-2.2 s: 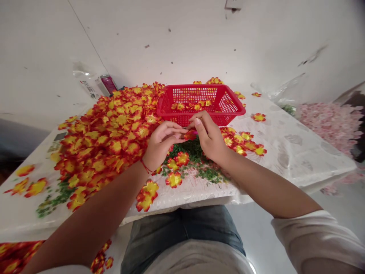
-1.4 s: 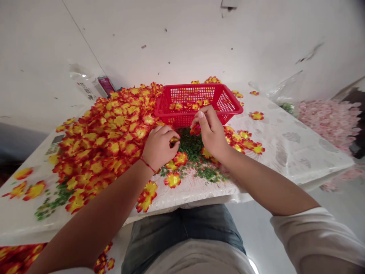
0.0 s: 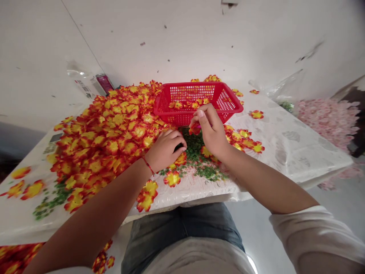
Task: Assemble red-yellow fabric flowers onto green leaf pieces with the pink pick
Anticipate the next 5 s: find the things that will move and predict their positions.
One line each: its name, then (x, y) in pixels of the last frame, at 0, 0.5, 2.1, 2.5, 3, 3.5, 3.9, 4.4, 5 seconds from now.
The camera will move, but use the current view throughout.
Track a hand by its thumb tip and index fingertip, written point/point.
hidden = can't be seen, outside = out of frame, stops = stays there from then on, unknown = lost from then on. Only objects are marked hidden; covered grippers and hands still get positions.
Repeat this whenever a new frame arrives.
pink pick: hidden hidden hidden hidden (261, 159) (236, 148) (216, 139) (192, 128) (189, 129)
red-yellow fabric flower: (195, 129) (196, 130) hidden hidden (247, 147) (212, 128) (188, 114) (195, 130) (191, 132)
left hand: (185, 147)/(185, 148) (181, 137)/(181, 140) (178, 130)/(173, 130) (170, 126)/(168, 125) (169, 126)/(174, 125) (168, 126)/(173, 125) (167, 126)/(171, 124) (172, 127)/(174, 123) (175, 128)/(176, 124)
right hand: (199, 111)/(197, 119) (201, 112)/(197, 120) (182, 135)/(181, 138) (202, 192)/(195, 191) (250, 144)/(238, 145) (191, 132)/(191, 134) (187, 98)/(184, 115) (204, 114)/(191, 128) (196, 117)/(186, 130)

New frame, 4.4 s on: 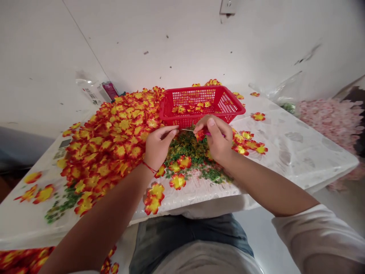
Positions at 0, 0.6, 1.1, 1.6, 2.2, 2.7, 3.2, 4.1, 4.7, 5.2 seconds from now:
pink pick: (197, 132) (194, 133) (194, 132) (200, 134) (194, 135) hidden hidden (188, 136) (187, 135) (190, 131)
red-yellow fabric flower: (200, 133) (196, 135) (195, 135) (194, 137) (190, 135) (190, 139) (190, 136) (183, 138) stops
small green leaf piece: (179, 131) (180, 132) (181, 131) (187, 134) (186, 135) (186, 138) (186, 135) hidden hidden hidden
left hand: (177, 131)/(178, 127) (180, 131)/(180, 128) (178, 132)/(180, 128) (184, 136)/(187, 134) (182, 137)/(184, 139) (182, 138)/(183, 141) (183, 136)/(184, 138) (179, 137)/(182, 140) (178, 136)/(180, 139) (179, 136)/(178, 137)
right hand: (209, 118)/(196, 132) (201, 121)/(191, 134) (200, 121)/(191, 134) (199, 117)/(192, 131) (187, 122)/(200, 133) (185, 127)/(196, 136) (186, 126)/(196, 134) (183, 130)/(190, 137) (182, 128)/(189, 137) (178, 137)/(182, 136)

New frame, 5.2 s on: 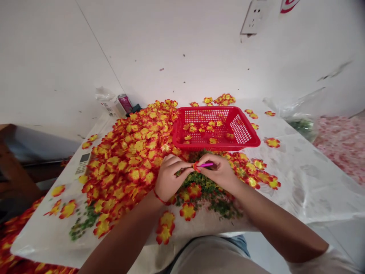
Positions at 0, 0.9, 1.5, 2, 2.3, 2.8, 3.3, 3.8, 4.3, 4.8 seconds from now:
pink pick: (205, 164) (230, 157) (234, 154) (251, 164) (253, 171) (253, 184) (252, 188) (258, 189) (238, 169) (219, 165)
red-yellow fabric flower: (196, 167) (214, 143) stops
red-yellow fabric flower: (188, 212) (188, 212) (188, 212) (188, 212) (188, 212) (188, 212) (188, 212) (188, 196) (188, 192) (188, 192)
clump of red-yellow fabric flowers: (165, 228) (165, 228) (165, 228) (165, 228) (165, 228) (165, 228) (174, 219) hidden hidden hidden
left hand: (194, 167)/(192, 168) (193, 168)/(193, 159) (201, 187)/(201, 182) (202, 194)/(201, 188) (192, 174)/(193, 177) (181, 233)/(175, 220) (187, 233)/(186, 195) (180, 185)/(188, 168) (187, 175)/(188, 161) (195, 167)/(195, 165)
right hand: (193, 170)/(197, 167) (211, 149)/(212, 144) (221, 150)/(216, 146) (234, 156)/(229, 157) (235, 163)/(233, 166) (234, 175)/(232, 177) (238, 179)/(232, 182) (239, 178)/(235, 181) (220, 159)/(217, 169) (209, 157)/(205, 166)

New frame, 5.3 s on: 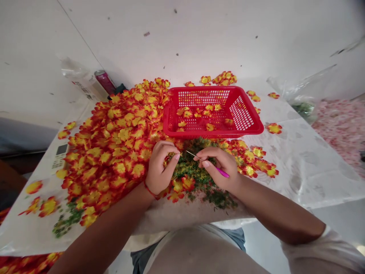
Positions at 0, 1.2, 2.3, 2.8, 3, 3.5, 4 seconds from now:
pink pick: (213, 167) (206, 174) (217, 162) (210, 166) (210, 166) (209, 166) (206, 159)
small green sprig: (179, 154) (184, 161) hidden hidden hidden hidden hidden
red-yellow fabric flower: hidden hidden hidden (180, 151) (183, 153) (191, 156) (199, 156)
left hand: (178, 153)/(180, 155) (180, 158)/(181, 158) (161, 145)/(163, 137) (181, 154)/(184, 148) (183, 156)/(187, 148) (186, 161)/(194, 155) (176, 158)/(182, 156)
right hand: (202, 162)/(197, 159) (194, 172)/(192, 172) (204, 155)/(206, 156) (205, 163)/(203, 159) (201, 163)/(200, 156) (196, 159)/(194, 150) (209, 153)/(202, 151)

